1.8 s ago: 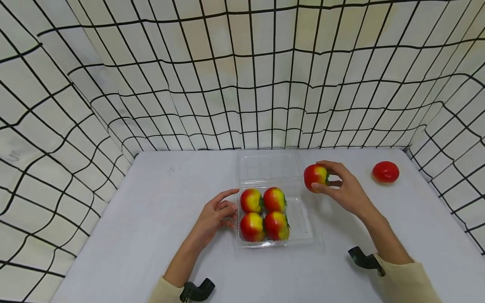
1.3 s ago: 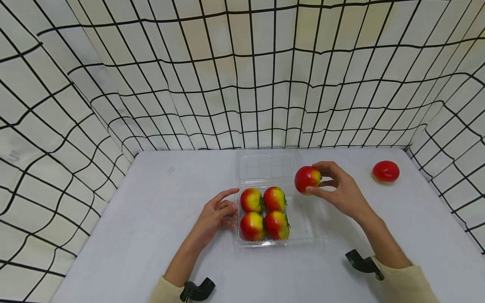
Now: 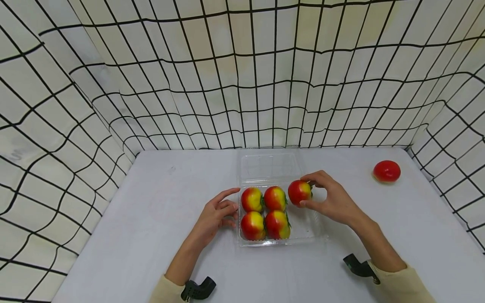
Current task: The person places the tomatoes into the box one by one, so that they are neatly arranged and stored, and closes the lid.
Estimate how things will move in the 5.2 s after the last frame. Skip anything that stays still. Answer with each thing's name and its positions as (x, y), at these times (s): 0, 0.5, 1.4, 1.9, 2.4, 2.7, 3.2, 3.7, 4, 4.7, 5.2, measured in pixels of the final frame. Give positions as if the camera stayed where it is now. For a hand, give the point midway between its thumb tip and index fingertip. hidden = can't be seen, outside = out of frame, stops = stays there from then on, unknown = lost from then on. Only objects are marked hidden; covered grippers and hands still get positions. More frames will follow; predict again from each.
right hand: (290, 191) (287, 195) (287, 196) (288, 193) (295, 187) (302, 180) (317, 172) (327, 171) (332, 170) (347, 167) (366, 166)

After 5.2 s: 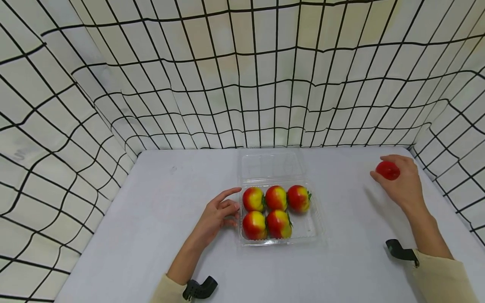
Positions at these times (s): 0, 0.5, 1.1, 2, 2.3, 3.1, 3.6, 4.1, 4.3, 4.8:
red and yellow tomato: (388, 170) (389, 170) (387, 171) (375, 175) (367, 175) (353, 177) (348, 178) (342, 179) (340, 179) (332, 181)
right hand: (368, 166) (376, 168) (376, 170) (366, 173) (357, 173) (338, 176) (331, 177) (329, 172) (327, 174) (319, 179)

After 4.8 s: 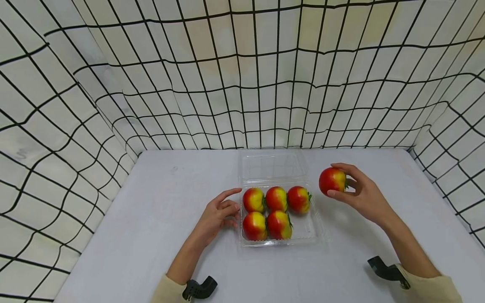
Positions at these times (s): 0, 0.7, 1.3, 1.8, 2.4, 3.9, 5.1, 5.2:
red and yellow tomato: (333, 182) (323, 186) (314, 194) (311, 201) (308, 212) (304, 221) stops
right hand: (319, 180) (314, 183) (304, 192) (301, 199) (297, 209) (294, 220) stops

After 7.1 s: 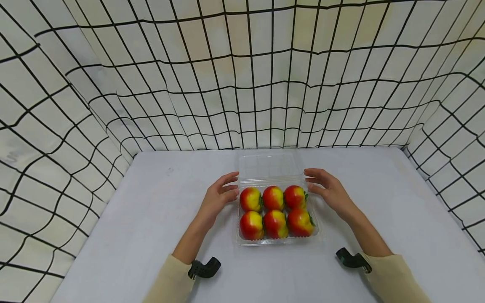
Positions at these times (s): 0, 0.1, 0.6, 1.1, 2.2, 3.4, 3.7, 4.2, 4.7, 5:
red and yellow tomato: (295, 198) (295, 198) (295, 198) (295, 198) (295, 198) (295, 190) (295, 185) (294, 179) (293, 178) (293, 173)
red and yellow tomato: (300, 222) (300, 222) (300, 222) (300, 222) (300, 222) (299, 214) (299, 206) (298, 199) (297, 196) (296, 191)
clear plastic box with hinged lid: (275, 203) (275, 203) (275, 202) (275, 197) (276, 198) (275, 191) (275, 186) (275, 184) stops
left hand: (229, 181) (229, 181) (228, 181) (229, 181) (225, 157) (224, 149) (225, 154) (226, 167) (227, 180) (229, 188)
right hand: (296, 178) (296, 178) (297, 177) (300, 169) (305, 158) (315, 149) (314, 156) (311, 172) (310, 179) (308, 181)

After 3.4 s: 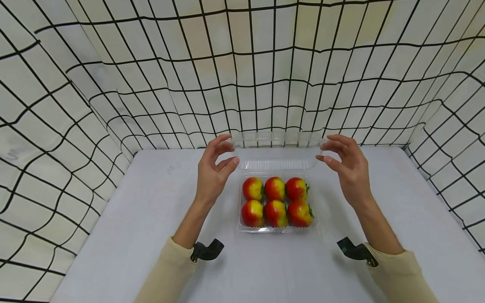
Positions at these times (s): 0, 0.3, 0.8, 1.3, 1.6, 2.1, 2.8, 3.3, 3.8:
red and yellow tomato: (296, 189) (296, 183) (295, 178) (294, 177) (294, 172) stops
red and yellow tomato: (300, 213) (300, 205) (299, 198) (298, 195) (297, 190) stops
clear plastic box with hinged lid: (277, 189) (276, 185) (277, 183) (277, 183) (276, 179) (276, 180) (276, 181) (275, 181) hidden
left hand: (225, 148) (226, 153) (227, 166) (228, 179) (230, 187) (230, 193) (231, 197) (231, 198) unknown
right hand: (316, 148) (315, 155) (313, 171) (311, 178) (309, 180) (304, 183) (303, 188) (304, 190) unknown

